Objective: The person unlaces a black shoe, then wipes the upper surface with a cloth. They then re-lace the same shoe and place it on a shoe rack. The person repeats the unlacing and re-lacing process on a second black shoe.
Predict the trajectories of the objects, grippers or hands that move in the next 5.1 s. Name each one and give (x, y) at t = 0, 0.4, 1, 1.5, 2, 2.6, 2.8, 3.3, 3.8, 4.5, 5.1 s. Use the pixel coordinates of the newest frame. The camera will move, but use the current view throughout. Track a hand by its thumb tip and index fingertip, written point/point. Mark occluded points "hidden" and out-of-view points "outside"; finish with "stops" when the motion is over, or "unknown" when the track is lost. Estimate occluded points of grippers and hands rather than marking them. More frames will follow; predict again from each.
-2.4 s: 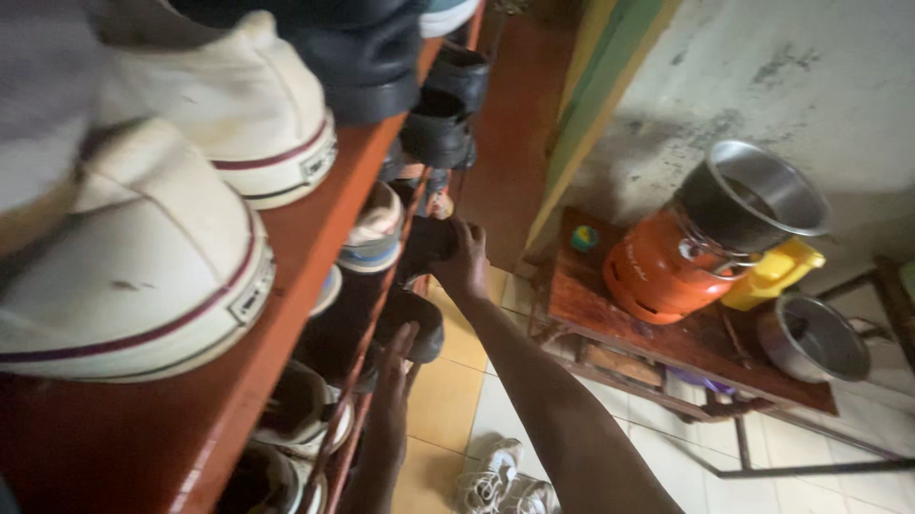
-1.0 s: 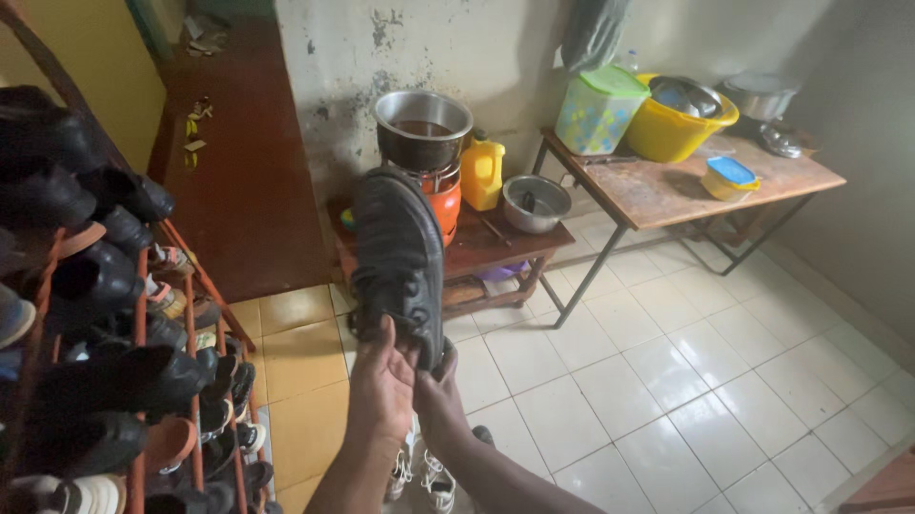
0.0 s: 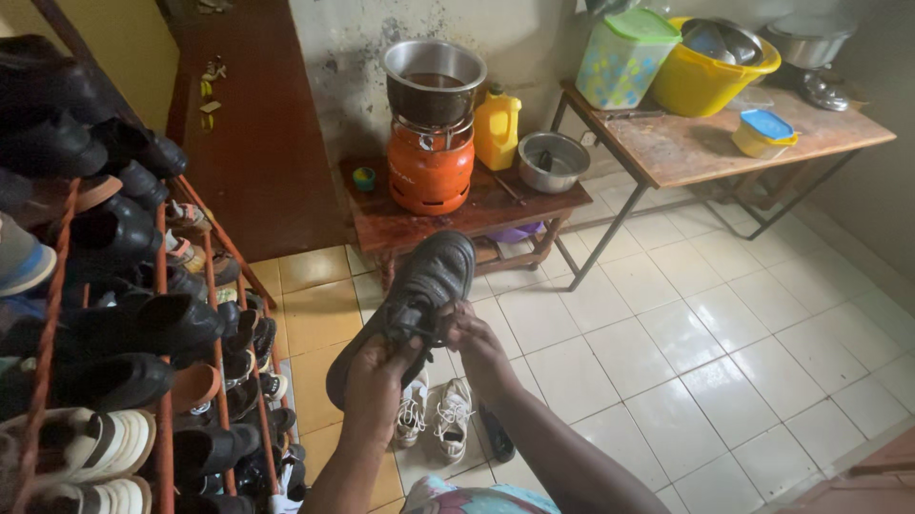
black lace-up shoe: (407, 314) (416, 316) (423, 313) (441, 328) (452, 336) (463, 348) (466, 358) (460, 330) (454, 316) (450, 340) (462, 335)
left hand: (416, 339)/(417, 337) (397, 334)/(415, 324) (414, 338)/(420, 323) (432, 341)/(428, 332) (443, 358)/(446, 339) (477, 336)/(495, 325) (479, 357)/(480, 338) (428, 315)/(429, 307) (418, 311)/(413, 295) (458, 366)/(459, 318) (452, 357)/(446, 313)
right hand: (454, 332)/(443, 322) (456, 328)/(447, 318) (440, 329)/(434, 327) (471, 316)/(481, 300) (467, 332)/(464, 314) (500, 316)/(492, 325) (512, 293)/(502, 292) (485, 352)/(489, 348) (449, 352)/(467, 356) (462, 332)/(459, 337) (451, 329)/(456, 337)

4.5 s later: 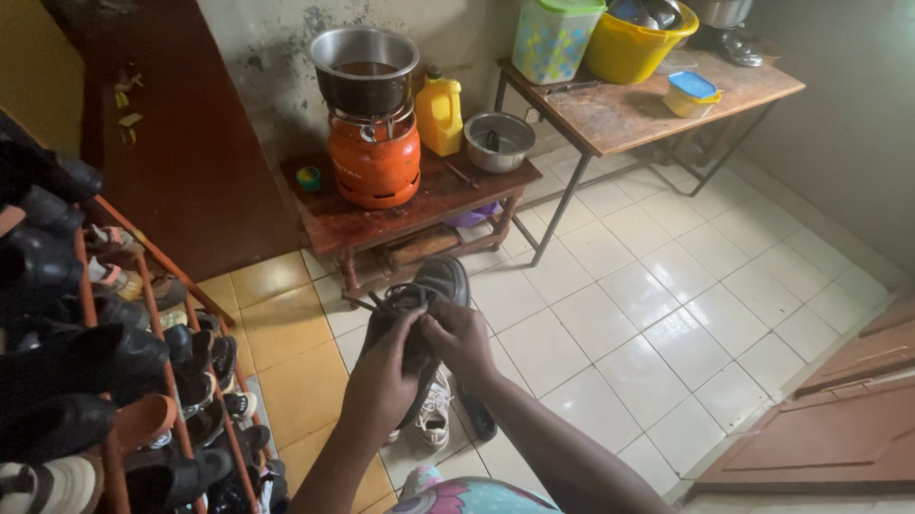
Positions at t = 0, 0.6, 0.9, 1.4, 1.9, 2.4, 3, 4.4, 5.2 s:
black lace-up shoe: (415, 331) (426, 324) (418, 323) (402, 329) (413, 347) (416, 343) (416, 347) (432, 351) (435, 372)
left hand: (425, 356)/(419, 307) (418, 347)/(406, 305) (417, 343)/(419, 306) (398, 339)/(403, 325) (398, 330)/(405, 326) (394, 330)/(404, 322) (397, 332)/(410, 324) (443, 325)/(423, 280) (449, 326)/(457, 313)
right hand: (426, 321)/(424, 327) (414, 320)/(421, 326) (415, 327)/(418, 339) (425, 317)/(420, 319) (412, 340)/(417, 333) (421, 336)/(417, 334) (416, 334)/(412, 316) (456, 348)/(459, 324) (466, 361)/(466, 339)

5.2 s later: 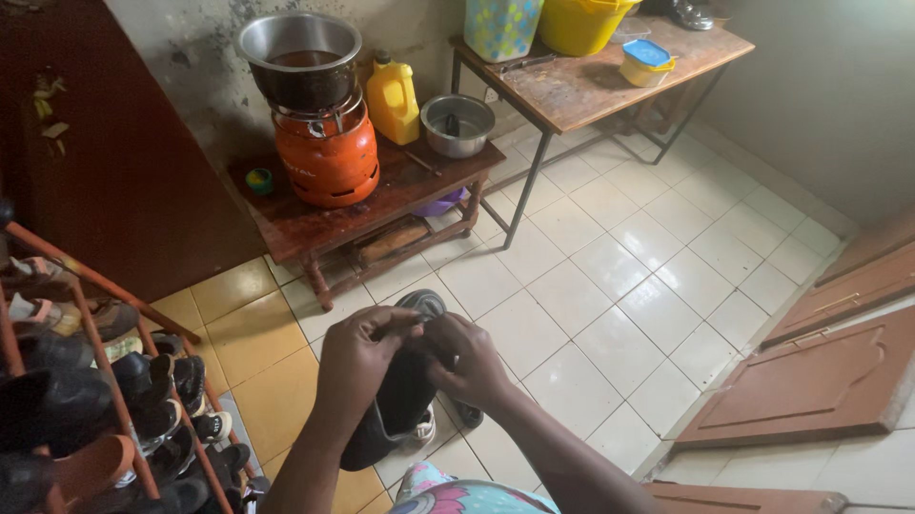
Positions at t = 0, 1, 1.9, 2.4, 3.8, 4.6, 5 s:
black lace-up shoe: (402, 378) (416, 416) (409, 432) (408, 429) (381, 358) (363, 361) (363, 356)
left hand: (412, 329)/(419, 315) (391, 327)/(397, 313) (382, 341)/(384, 330) (382, 346)/(376, 325) (373, 352)/(363, 313) (337, 352)/(360, 335) (335, 359)/(364, 325)
right hand: (434, 362)/(432, 339) (404, 352)/(399, 351) (403, 341)/(391, 362) (393, 343)/(388, 356) (407, 296)/(399, 267) (383, 371)/(385, 350) (383, 359)/(387, 349)

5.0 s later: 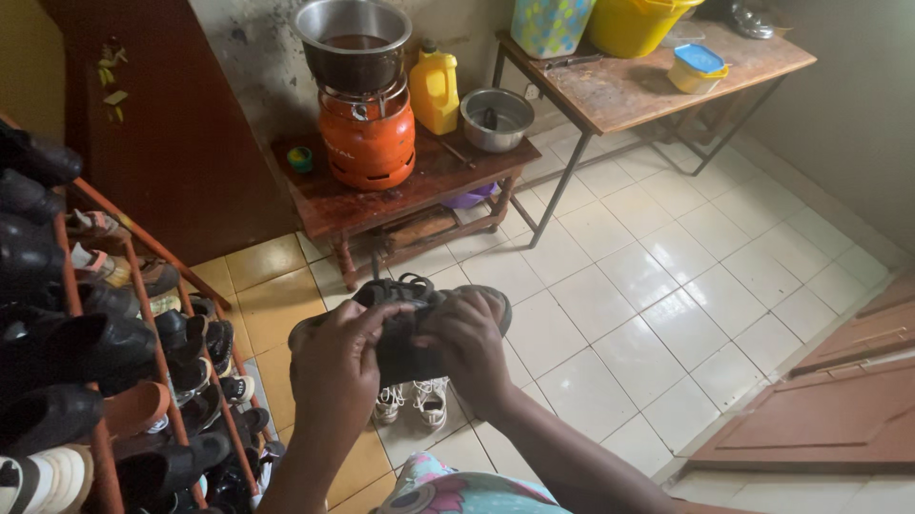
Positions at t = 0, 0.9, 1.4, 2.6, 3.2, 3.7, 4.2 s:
black lace-up shoe: (400, 337) (416, 395) (423, 399) (429, 400) stops
left hand: (374, 337)/(405, 306) (429, 329)/(422, 312) (434, 338)/(425, 328) (433, 338)/(430, 324) (431, 341)/(425, 337) (432, 346)/(427, 335) (438, 345)/(434, 335)
right hand: (419, 342)/(423, 333) (438, 324)/(430, 329) (446, 331)/(440, 330) (441, 331)/(442, 338) (436, 354)/(441, 325) (444, 352)/(447, 332) (456, 342)/(447, 334)

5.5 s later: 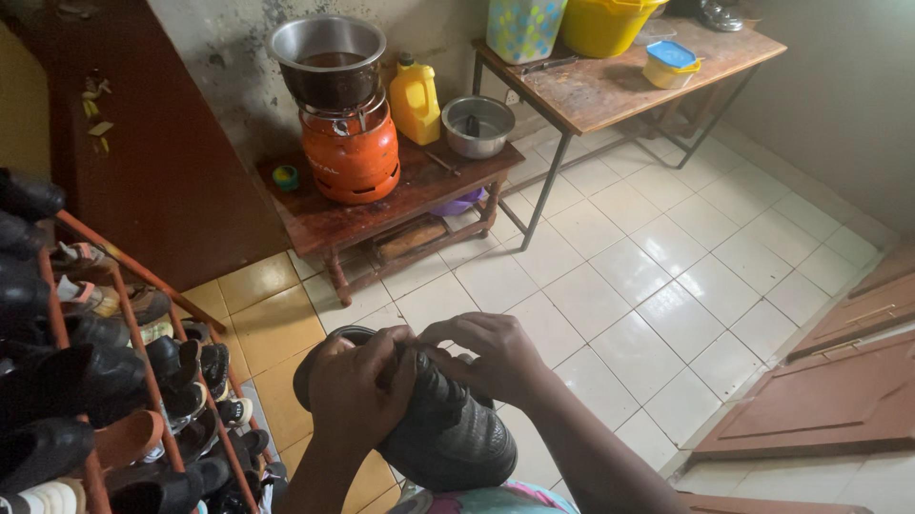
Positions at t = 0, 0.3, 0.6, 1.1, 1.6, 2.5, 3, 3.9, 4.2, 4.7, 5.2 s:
black lace-up shoe: (417, 407) (418, 406) (414, 404) (405, 401) (402, 407) stops
left hand: (414, 352)/(411, 335) (417, 356)/(412, 336) (411, 348)/(407, 339) (404, 340)/(392, 322) (392, 336)/(396, 310) (393, 344)/(392, 329) (390, 345)/(394, 325) (389, 343)/(396, 325) (390, 346)/(391, 326) (393, 354)/(390, 329) (388, 340)/(391, 331)
right hand: (430, 353)/(427, 341) (434, 349)/(431, 340) (426, 344)/(423, 332) (418, 331)/(408, 321) (406, 349)/(406, 332) (408, 353)/(407, 329) (400, 345)/(406, 330) (398, 353)/(399, 347) (397, 350)/(404, 353) (407, 356)/(405, 351) (408, 350)/(403, 336)

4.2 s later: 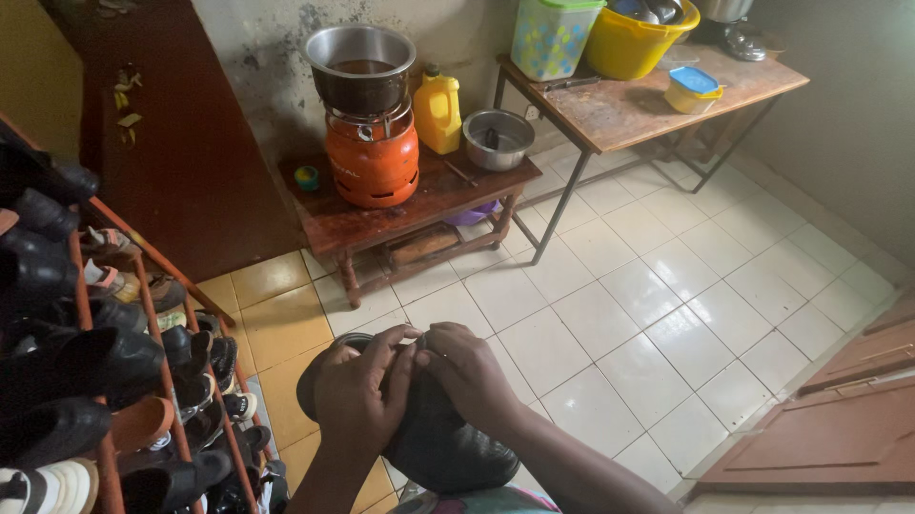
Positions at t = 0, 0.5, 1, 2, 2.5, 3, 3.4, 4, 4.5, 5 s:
black lace-up shoe: (417, 413) (414, 411) (413, 412) (419, 415) (423, 411) (433, 381) (426, 389) stops
left hand: (411, 349)/(413, 330) (415, 357)/(413, 333) (410, 344)/(413, 335) (425, 356)/(421, 343) (409, 368)/(403, 360) (445, 358)/(430, 321) (425, 352)/(418, 329) (431, 351)/(429, 340) stops
right hand: (418, 355)/(425, 357) (428, 361)/(426, 355) (428, 355)/(424, 341) (438, 348)/(436, 347) (442, 352)/(437, 340) (440, 341)/(433, 358) (451, 341)/(435, 330) (451, 352)/(446, 353) (448, 358)/(451, 351) (447, 357)/(448, 346)

